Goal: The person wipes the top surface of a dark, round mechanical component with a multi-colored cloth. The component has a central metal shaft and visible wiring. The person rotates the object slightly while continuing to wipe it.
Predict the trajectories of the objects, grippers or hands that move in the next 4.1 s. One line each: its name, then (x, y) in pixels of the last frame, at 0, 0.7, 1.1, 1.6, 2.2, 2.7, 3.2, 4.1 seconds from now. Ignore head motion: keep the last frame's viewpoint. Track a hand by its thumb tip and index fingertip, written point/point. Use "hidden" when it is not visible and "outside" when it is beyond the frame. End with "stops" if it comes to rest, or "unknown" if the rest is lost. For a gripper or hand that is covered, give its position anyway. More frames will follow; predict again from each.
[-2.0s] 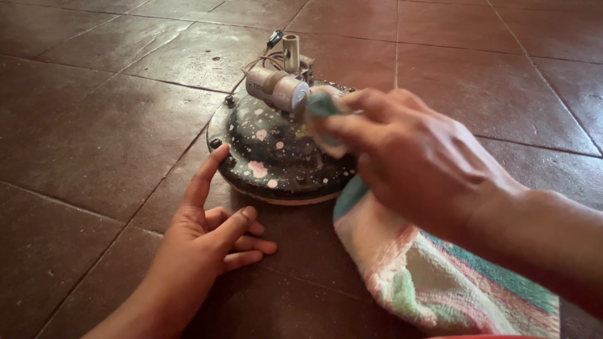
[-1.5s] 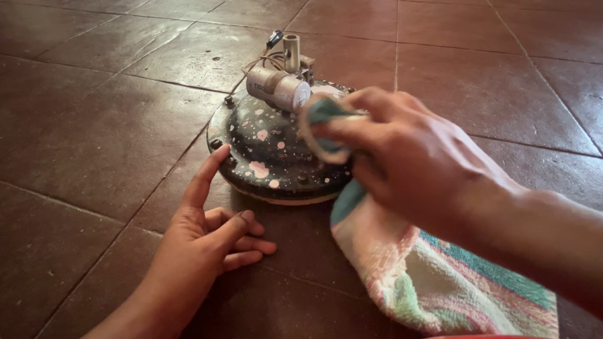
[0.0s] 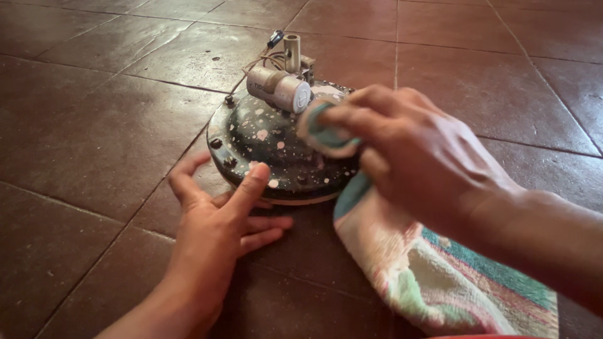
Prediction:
black paint-speckled ceiling fan motor: (281, 141) (281, 132) (277, 155) (276, 157) (276, 156) (272, 154) (272, 153) (273, 148)
left hand: (257, 167)/(216, 160) (266, 170)/(283, 185) (259, 190)/(266, 213) (203, 159)/(195, 177) (231, 166)/(203, 167) (235, 171)/(207, 169) (282, 209)/(188, 158) (267, 196)/(196, 167)
right hand: (357, 149)/(327, 127) (323, 162)/(287, 136) (368, 142)/(327, 127) (353, 139)/(327, 138) (349, 141)/(320, 125) (331, 151)/(303, 138) (345, 140)/(295, 137) (344, 142)/(300, 135)

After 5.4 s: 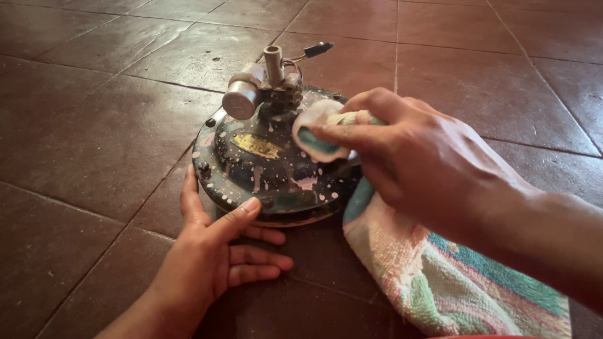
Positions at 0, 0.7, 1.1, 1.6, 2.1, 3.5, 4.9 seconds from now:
left hand: (259, 195)/(200, 167) (209, 166)/(223, 187) (219, 162)/(224, 185) (223, 163)/(234, 189) (221, 168)/(236, 189) (219, 175)/(185, 154) (238, 190)/(205, 156)
right hand: (356, 154)/(323, 135) (351, 167)/(306, 144) (335, 159)/(297, 146) (345, 151)/(319, 132) (339, 165)/(321, 127) (352, 164)/(311, 127) (340, 154)/(304, 144)

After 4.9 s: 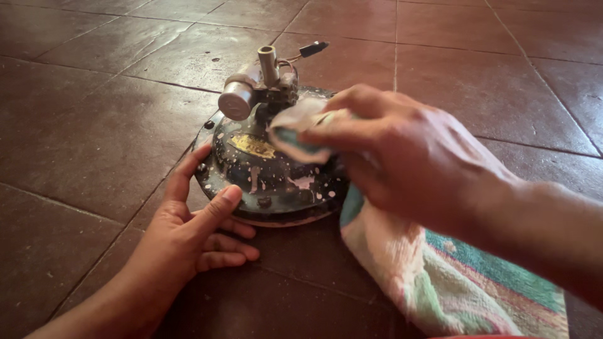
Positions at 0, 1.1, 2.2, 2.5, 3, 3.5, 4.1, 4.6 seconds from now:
black paint-speckled ceiling fan motor: (273, 153) (275, 153) (283, 132) (285, 147) (282, 149) stops
multi-colored striped towel: (416, 262) (416, 263) (342, 253) (346, 253) (378, 265) (378, 265) (308, 244) (409, 236)
left hand: (237, 190)/(203, 156) (237, 191)/(201, 157) (201, 161)/(194, 133) (286, 191)/(257, 127) (282, 258)/(270, 192) (280, 263)/(257, 199) (249, 231)/(232, 206) (294, 289)/(279, 218)
right hand: (338, 154)/(302, 144) (351, 160)/(309, 133) (306, 192)/(285, 162) (316, 188)/(304, 126) (322, 183)/(322, 114) (323, 182)/(311, 121) (290, 301)/(227, 180) (368, 118)/(372, 56)

